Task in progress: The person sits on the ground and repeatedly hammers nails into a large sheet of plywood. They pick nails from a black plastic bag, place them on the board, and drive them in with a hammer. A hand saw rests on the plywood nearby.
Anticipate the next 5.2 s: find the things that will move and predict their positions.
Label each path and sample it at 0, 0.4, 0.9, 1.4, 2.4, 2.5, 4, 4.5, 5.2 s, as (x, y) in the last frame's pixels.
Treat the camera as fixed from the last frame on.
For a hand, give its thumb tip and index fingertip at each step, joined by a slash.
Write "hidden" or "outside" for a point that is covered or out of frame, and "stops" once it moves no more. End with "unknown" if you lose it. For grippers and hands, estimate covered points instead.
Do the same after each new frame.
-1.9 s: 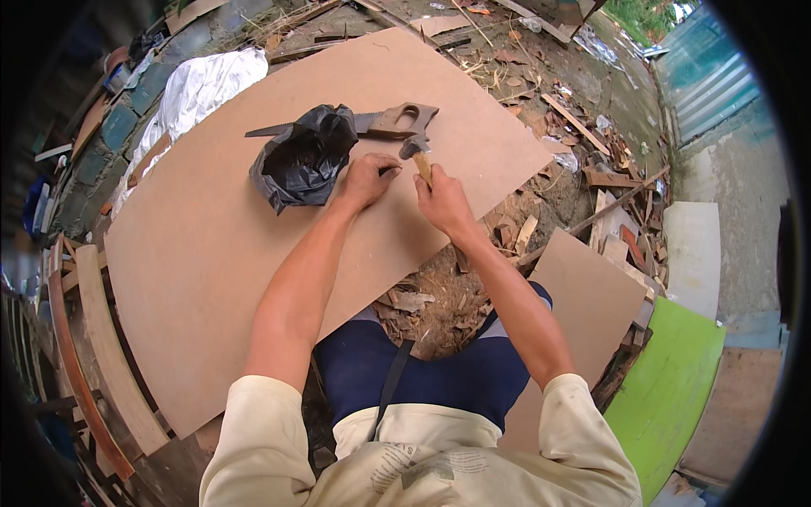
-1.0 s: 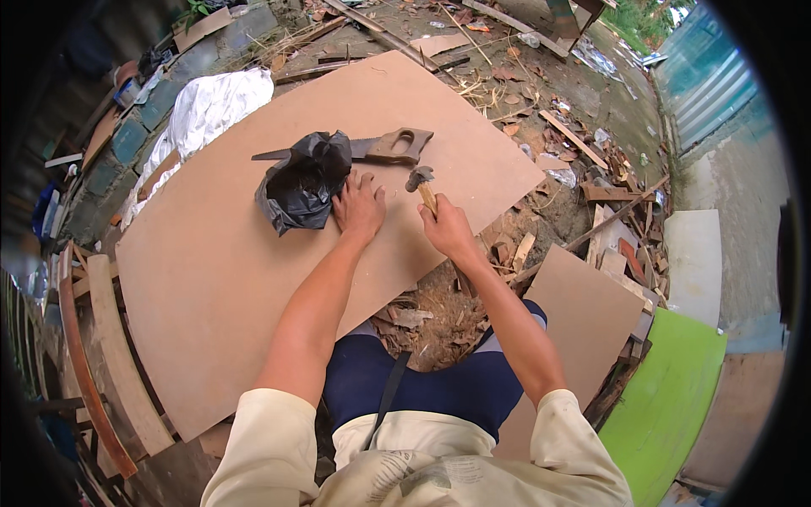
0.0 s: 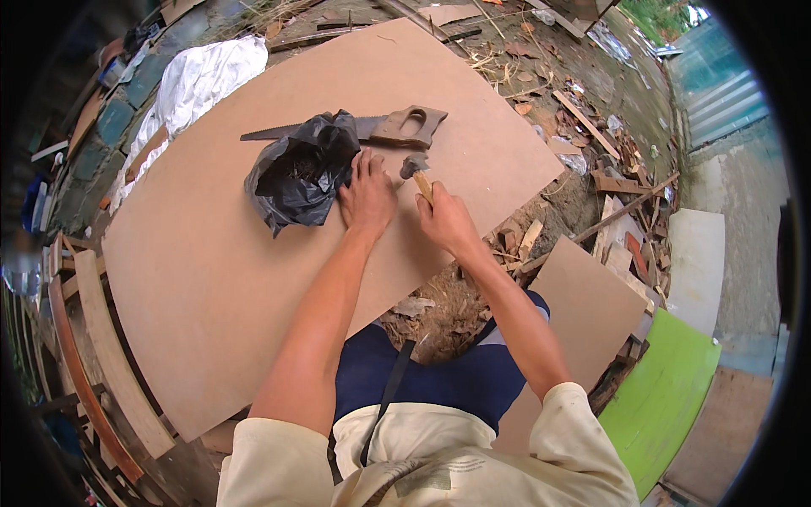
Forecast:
claw hammer with wooden handle: (421, 180) (424, 174) (416, 192) (421, 186) (433, 190) (428, 194) (430, 158) (427, 174) (437, 191)
right hand: (418, 196)/(433, 198) (420, 194)/(434, 195) (421, 206)/(434, 202) (427, 202)/(438, 197) (425, 205)/(439, 201) (427, 205)/(441, 201) (435, 207)/(444, 184) (430, 217)/(442, 191) (434, 225)/(445, 201)

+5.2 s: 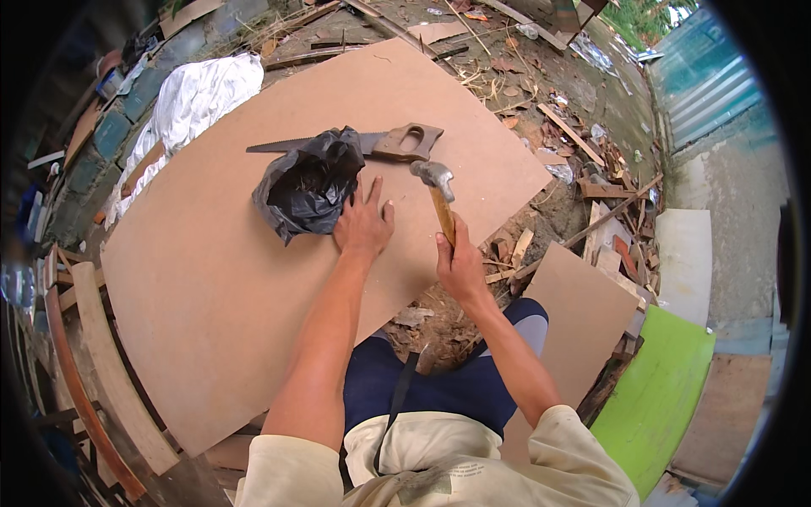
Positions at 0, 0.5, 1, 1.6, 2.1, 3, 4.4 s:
claw hammer with wooden handle: (440, 202) (435, 201) (447, 203) (444, 181) (447, 187) (440, 195) (515, 237)
right hand: (438, 233)/(448, 211) (449, 229)/(455, 212) (459, 215)/(462, 201) (455, 211)/(463, 208) (447, 216)/(454, 225) (434, 229)/(446, 234) (488, 256)/(494, 266)

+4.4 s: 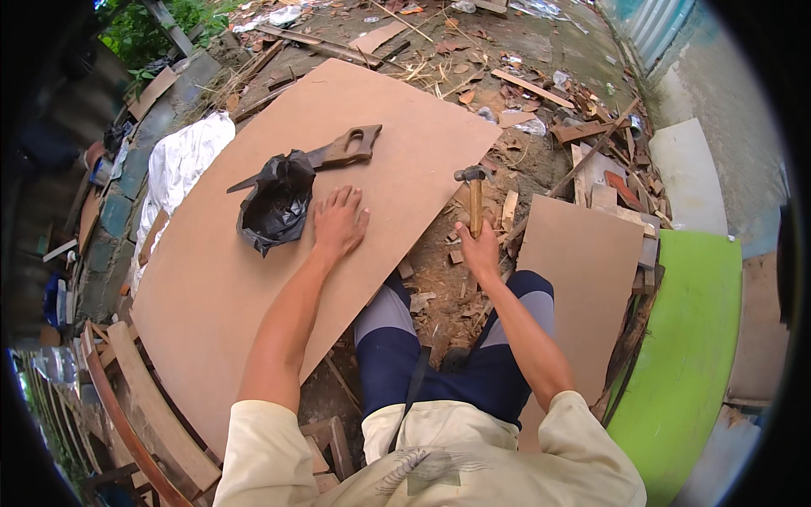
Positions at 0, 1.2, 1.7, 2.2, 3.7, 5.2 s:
claw hammer with wooden handle: (475, 198) (390, 235) stops
left hand: (364, 216)/(355, 192) (355, 287)/(320, 252) (274, 196)/(269, 193) (280, 199)/(277, 199) (275, 201)/(272, 201) (260, 201)/(260, 201)
right hand: (454, 224)/(466, 232) (375, 268)/(383, 264) (385, 273)/(392, 268) stops

